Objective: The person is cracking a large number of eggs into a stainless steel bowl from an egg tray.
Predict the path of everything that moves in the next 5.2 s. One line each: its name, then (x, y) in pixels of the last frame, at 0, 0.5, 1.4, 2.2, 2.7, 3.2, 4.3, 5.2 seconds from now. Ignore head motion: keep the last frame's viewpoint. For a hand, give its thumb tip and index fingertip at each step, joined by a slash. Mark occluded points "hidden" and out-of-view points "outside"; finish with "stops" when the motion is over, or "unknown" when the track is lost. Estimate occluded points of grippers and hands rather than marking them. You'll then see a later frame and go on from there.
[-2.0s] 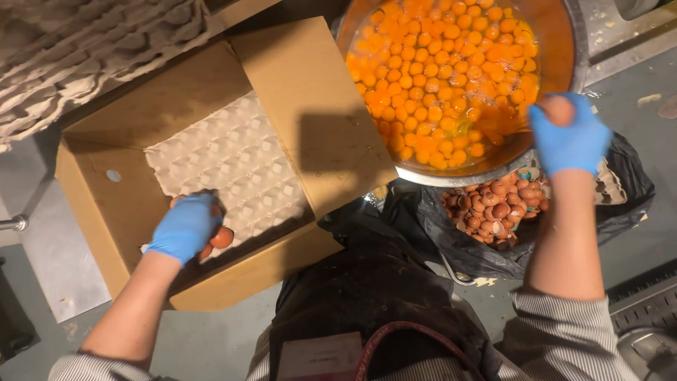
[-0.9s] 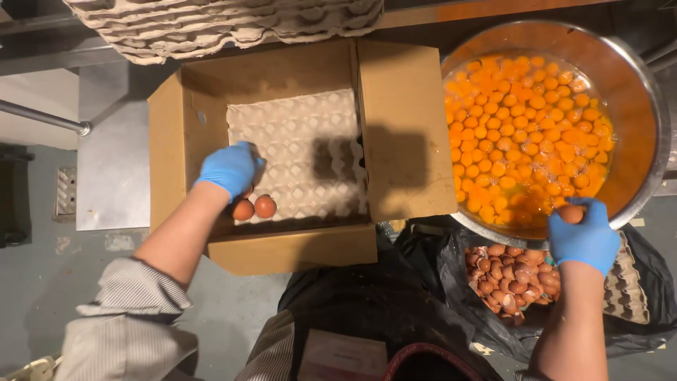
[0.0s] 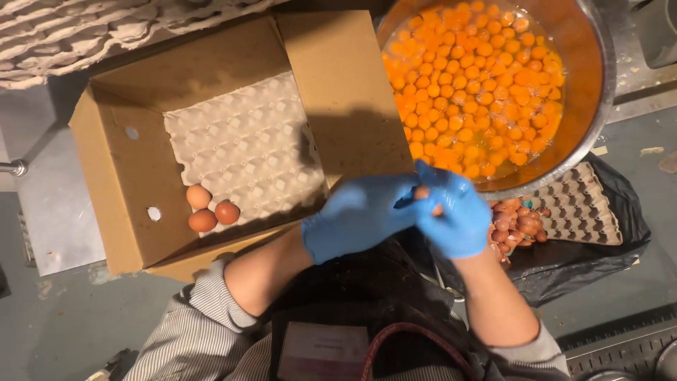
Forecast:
brown egg: (426, 198) (520, 171) hidden hidden hidden hidden hidden hidden
dark brown egg: (227, 213) (236, 216) (428, 182) (508, 136) hidden hidden hidden hidden
brown egg: (198, 196) (198, 196) (198, 196) (310, 193) (399, 190) (518, 188) hidden hidden
brown egg: (202, 220) (202, 220) (202, 220) (202, 220) (202, 220) hidden (408, 205) (519, 151)
grey pulp egg tray: (245, 153) (245, 153) (245, 153) (245, 153) (245, 153) (245, 153) (245, 153) (251, 168)
left hand: (419, 203)/(419, 184) (242, 221)/(242, 196) (417, 199)/(413, 142) (204, 202)/(198, 190) (397, 216)/(397, 179) (230, 214)/(212, 203) (397, 224)/(416, 187) (276, 217)/(299, 182)
right hand: (427, 193)/(442, 167) (500, 171)/(521, 163) (428, 189)/(429, 154) (490, 140)/(518, 129) (450, 205)/(473, 169) (494, 187)/(516, 174) (422, 218)/(437, 171) (507, 148)/(529, 148)

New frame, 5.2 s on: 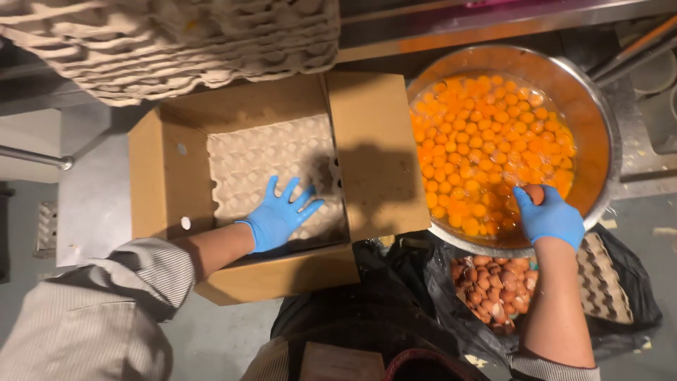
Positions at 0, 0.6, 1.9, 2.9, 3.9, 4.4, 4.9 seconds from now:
grey pulp egg tray: (277, 180) (262, 167) outside outside hidden hidden hidden
brown egg: hidden hidden hidden hidden hidden (372, 217) (534, 195)
left hand: (292, 229)/(319, 199) (280, 203)/(284, 178) (137, 300)/(152, 296) (131, 333)/(132, 313) (308, 232)/(311, 225) (375, 223)/(373, 207) (336, 168)/(333, 168)
right hand: (517, 192)/(538, 195) (438, 197)/(463, 160) (88, 42)/outside outside (450, 239)/(453, 216) (386, 232)/(409, 196) (510, 193)/(536, 188)

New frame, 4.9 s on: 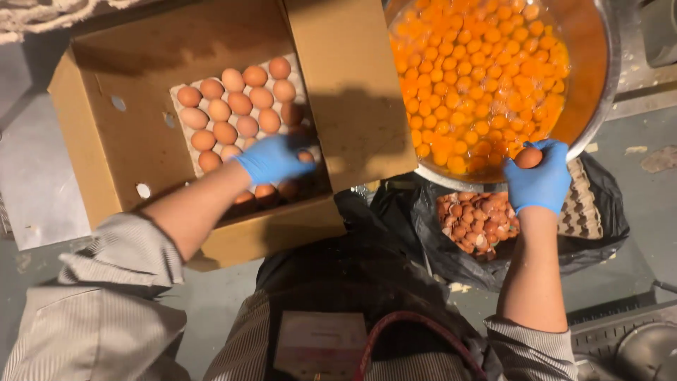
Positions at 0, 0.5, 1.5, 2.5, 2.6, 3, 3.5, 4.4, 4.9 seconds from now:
brown egg: (528, 158) (561, 150) hidden hidden hidden hidden hidden hidden hidden
brown egg: (305, 158) (268, 144) (512, 143) hidden hidden hidden hidden hidden hidden
brown egg: (299, 135) (299, 135) hidden (512, 174) (529, 163) (532, 118) hidden hidden hidden
brown egg: (291, 113) (291, 113) (291, 113) (291, 113) (291, 113) (293, 118) (430, 103) (532, 120) hidden
brown egg: (284, 91) (284, 91) (284, 91) (284, 91) (284, 91) (284, 91) (284, 91) (293, 96) (456, 148)
left hand: (312, 155)/(309, 154) (277, 163)/(282, 163) (299, 156)/(292, 149) (314, 107)/(303, 90) (290, 101)/(280, 97) (287, 128)/(280, 112) (379, 145)/(368, 105) (289, 102)/(284, 87) (429, 172)/(433, 121)
right hand: (503, 159)/(530, 150) (533, 144)/(561, 144) (498, 141)/(518, 136) (494, 168)/(511, 155) (502, 165)/(523, 153) (507, 119)/(536, 116) (486, 182)/(542, 139) (510, 121)/(534, 120) (447, 187)/(475, 140)

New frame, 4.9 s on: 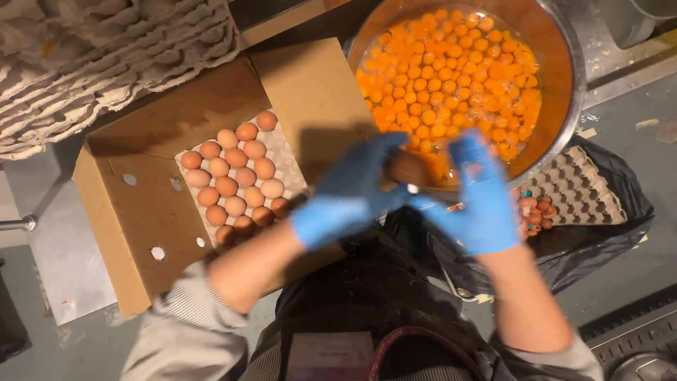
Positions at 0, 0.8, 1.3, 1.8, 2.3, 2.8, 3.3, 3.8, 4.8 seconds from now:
brown egg: (407, 169) (495, 122) hidden hidden hidden hidden hidden hidden hidden
brown egg: (267, 121) (270, 114) (310, 143) (502, 179) (510, 129) hidden hidden hidden hidden
pale brown egg: (286, 224) (286, 224) (286, 224) (286, 224) (286, 209) (287, 183) (490, 175) (494, 136) hidden
brown egg: (280, 206) (280, 206) (280, 206) (280, 206) hidden hidden hidden hidden (503, 181)
left hand: (401, 190)/(399, 141) (269, 124)/(266, 109) (321, 165)/(307, 133) (300, 174)/(293, 159) (277, 215)/(301, 205) (296, 200)/(289, 167) (291, 176)/(283, 161) (286, 193)/(289, 185) (274, 163)/(251, 123)
right hand: (428, 200)/(446, 152) (484, 125)/(508, 123) (513, 175)/(555, 146) (480, 183)/(497, 166) (491, 132)/(511, 124) (504, 200)/(546, 167) (475, 174)/(492, 160) (474, 138)/(499, 130) (490, 178)/(509, 166)

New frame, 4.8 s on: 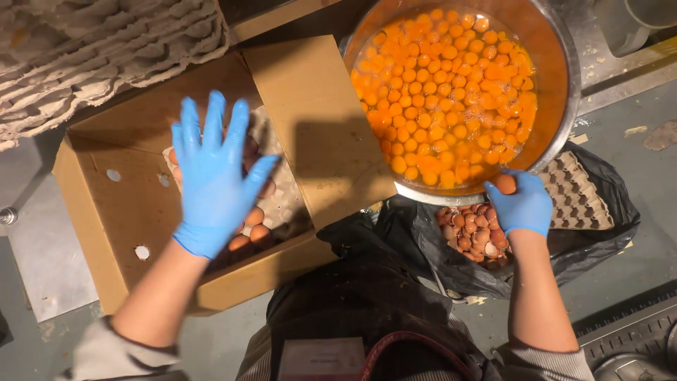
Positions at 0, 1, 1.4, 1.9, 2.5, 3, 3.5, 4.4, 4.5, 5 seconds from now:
pale brown egg: hidden (372, 176) (493, 179) (509, 125) (588, 173) hidden hidden hidden hidden hidden
brown egg: (260, 160) (260, 160) (251, 152) (242, 142) (231, 130) (442, 186) (508, 156) hidden hidden hidden
brown egg: (250, 140) (250, 140) (250, 140) (250, 140) (250, 140) (250, 140) (254, 146) (459, 169) (490, 163) (504, 134)
brown egg: (242, 123) (242, 123) (242, 123) (242, 123) (242, 123) (242, 123) (242, 123) (242, 123) (242, 123) (275, 137)
left hand: (273, 161)/(251, 119) (374, 192)/(366, 157) (268, 156)/(266, 155) (266, 161)/(265, 154) (244, 142)/(222, 125) (427, 194)/(423, 143) (263, 151)/(251, 132) (393, 180)/(395, 168) (329, 152)/(330, 148) (257, 126)/(256, 115)
right hand: (491, 180)/(511, 169) (456, 199)/(482, 160) (480, 175)/(499, 163) (489, 130)/(512, 126) (564, 169)/(584, 163) (426, 195)/(449, 152) (484, 158)/(510, 144) (440, 171)/(464, 149) (468, 162)/(492, 144) (484, 140)/(511, 129)

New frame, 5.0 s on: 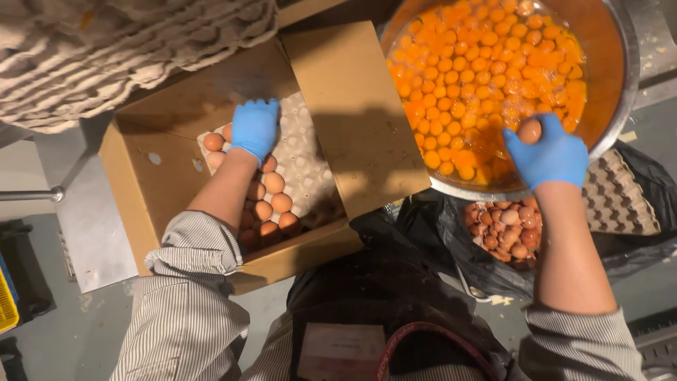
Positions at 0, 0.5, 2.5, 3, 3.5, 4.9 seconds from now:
brown egg: (288, 131) (336, 152) hidden hidden hidden hidden
brown egg: hidden hidden (502, 178) (491, 131) hidden hidden
left hand: (274, 121)/(274, 110) (339, 173)/(340, 123) unknown
right hand: (507, 136)/(537, 124) (504, 186)/(547, 134) (492, 180)/(505, 169) (481, 139)/(489, 137) (523, 181)/(591, 141) (559, 174)/(605, 130)

